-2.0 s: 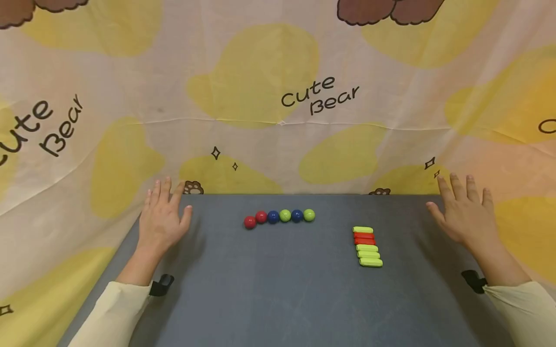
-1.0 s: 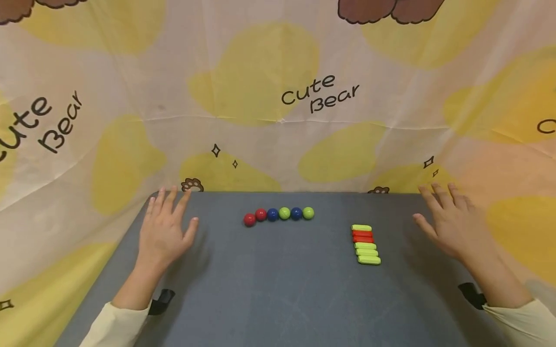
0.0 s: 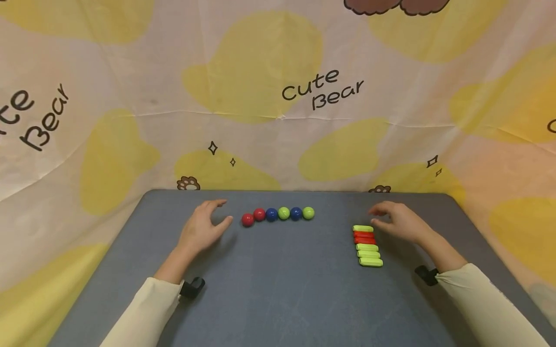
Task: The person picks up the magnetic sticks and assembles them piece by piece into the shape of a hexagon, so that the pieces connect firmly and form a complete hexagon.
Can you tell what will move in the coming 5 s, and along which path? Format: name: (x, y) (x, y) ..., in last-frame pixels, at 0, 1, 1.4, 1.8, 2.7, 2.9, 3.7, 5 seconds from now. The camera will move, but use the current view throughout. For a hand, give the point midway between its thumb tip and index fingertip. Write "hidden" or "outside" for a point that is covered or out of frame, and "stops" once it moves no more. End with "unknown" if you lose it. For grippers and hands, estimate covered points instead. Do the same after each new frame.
red magnetic ball: (248, 220) (248, 220) (248, 219) (248, 220) (246, 240) (250, 244) (262, 253) (266, 259)
lime green magnetic stick: (363, 228) (363, 228) (361, 228) (361, 227) (346, 229) (337, 232) (304, 247) (285, 253)
left hand: (225, 209) (239, 218) (243, 219) (244, 220) (241, 241) (247, 246) (260, 255) (265, 261)
right hand: (368, 219) (358, 228) (358, 228) (358, 227) (343, 230) (333, 233) (301, 247) (279, 255)

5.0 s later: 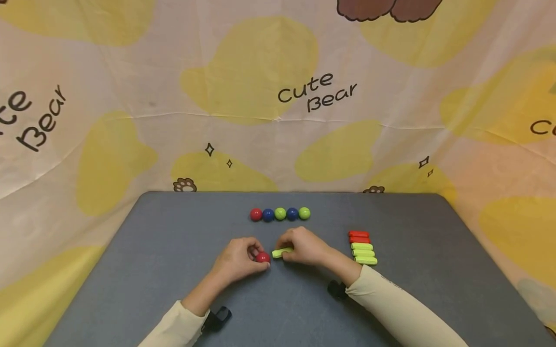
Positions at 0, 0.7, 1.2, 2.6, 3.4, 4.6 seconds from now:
lime green magnetic ball: (304, 213) (304, 213) (304, 213) (304, 213) (304, 215) (286, 241)
left hand: (262, 261) (264, 258) (266, 258) (271, 255) stops
right hand: (276, 254) (274, 253) (275, 252) (297, 213) (299, 215) (282, 242)

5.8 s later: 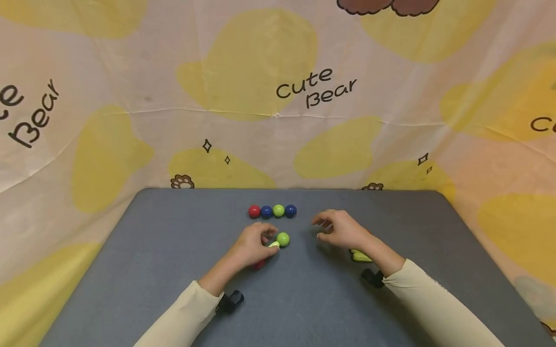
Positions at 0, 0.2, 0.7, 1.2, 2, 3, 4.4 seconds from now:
red magnetic ball: (258, 264) (258, 264) (258, 264) (258, 270) (255, 272) (256, 272) (255, 277)
lime green magnetic stick: (273, 246) (273, 246) (273, 246) (270, 250) (265, 252) (265, 257) (260, 261)
lime green magnetic ball: (283, 239) (283, 239) (283, 239) (276, 238) (272, 239) (274, 240) (266, 242)
red magnetic stick: (355, 232) (355, 232) (355, 232) (354, 231) (341, 228) (293, 236) (282, 240)
right hand: (312, 231) (325, 228) (350, 226) (351, 229) (337, 229) (288, 237) (290, 218)

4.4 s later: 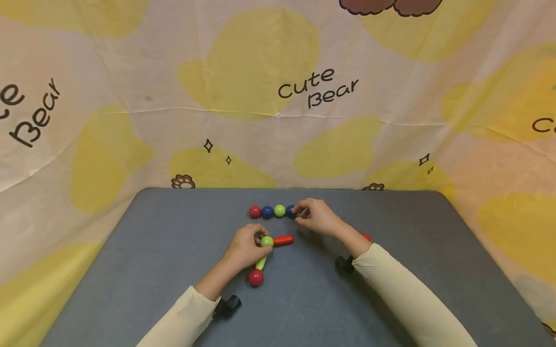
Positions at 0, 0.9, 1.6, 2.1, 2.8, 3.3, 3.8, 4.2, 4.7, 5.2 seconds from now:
red magnetic ball: (256, 278) (253, 276) (257, 278) (259, 278) (262, 277) (263, 277) (263, 277) (265, 278) (274, 283) (278, 287)
lime green magnetic ball: (267, 242) (259, 239) (261, 241) (262, 242) (263, 240) (258, 250) stops
red magnetic stick: (283, 240) (276, 238) (277, 236) (279, 237) (279, 239) (280, 238) (280, 237) (276, 236) (269, 240) (269, 241)
blue magnetic ball: (291, 211) (292, 211) (293, 228) (294, 232) (294, 236) (295, 235) (295, 235) (289, 232) (281, 232) (277, 234)
red magnetic stick: (366, 238) (366, 238) (366, 238) (366, 238) (366, 238) (366, 238) (366, 238) (355, 237) (353, 237) (330, 236)
left hand: (266, 243) (262, 241) (265, 241) (266, 241) (264, 241) (269, 235) (276, 236) (271, 237) (267, 240) (266, 240)
right hand: (291, 218) (286, 211) (288, 229) (288, 235) (291, 235) (320, 233) (350, 234) (353, 236) (351, 237) (327, 236)

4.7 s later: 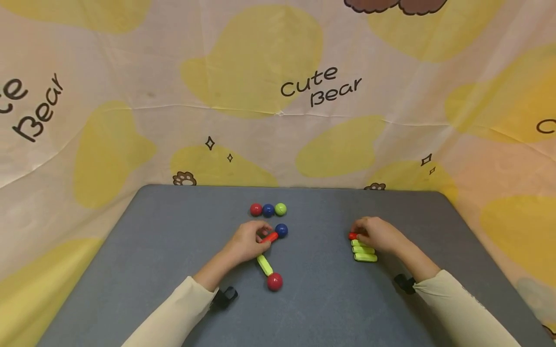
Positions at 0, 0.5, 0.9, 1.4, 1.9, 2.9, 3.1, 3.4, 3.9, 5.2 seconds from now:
lime green magnetic stick: (265, 265) (266, 270) (266, 270) (264, 270) (263, 272) (263, 279) stops
lime green magnetic ball: (260, 248) (260, 248) (260, 248) (253, 259) (253, 260) (247, 270) stops
red magnetic stick: (270, 238) (269, 240) (270, 239) (269, 240) (269, 241) (260, 245) (260, 245) (258, 250) (255, 258) (254, 256)
blue magnetic ball: (281, 230) (278, 233) (278, 233) (278, 233) (277, 234) (265, 237) (265, 238) (265, 237) stops
red magnetic stick: (354, 236) (331, 235) (312, 235) (294, 236) (290, 237) (280, 236) stops
lime green magnetic ball: (281, 209) (281, 209) (281, 209) (281, 209) (281, 209) (281, 209) (281, 209) (280, 209) (281, 211) (293, 230)
right hand: (352, 236) (328, 236) (308, 234) (292, 237) (287, 238) (283, 217) (280, 211) (276, 210) (277, 211) (292, 231)

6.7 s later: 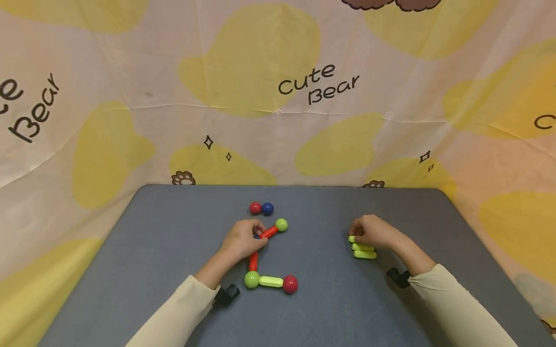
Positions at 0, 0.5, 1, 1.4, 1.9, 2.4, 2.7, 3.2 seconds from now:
lime green magnetic ball: (252, 280) (255, 289) (255, 288) (255, 288) (255, 288) (254, 290) (254, 293) (254, 298)
red magnetic stick: (254, 260) (254, 268) (255, 267) (255, 267) (255, 267) (252, 270) (250, 272) (246, 279)
blue magnetic ball: (256, 237) hidden hidden hidden hidden hidden hidden (241, 265)
red magnetic stick: (269, 232) (268, 237) (269, 235) (269, 235) (268, 236) (265, 236) (258, 238) (250, 241)
lime green magnetic ball: (281, 225) (279, 229) (279, 229) (278, 229) (277, 229) (273, 228) (265, 229) (255, 231)
lime green magnetic stick: (354, 239) (324, 231) (298, 230) (292, 230) (288, 230) (288, 229) (281, 229) (271, 229)
left hand: (263, 238) (262, 239) (268, 235) (268, 235) (267, 235) (264, 236) (257, 236) (249, 238)
right hand: (348, 239) (319, 232) (293, 231) (288, 231) (284, 230) (290, 228) (284, 218) (267, 210)

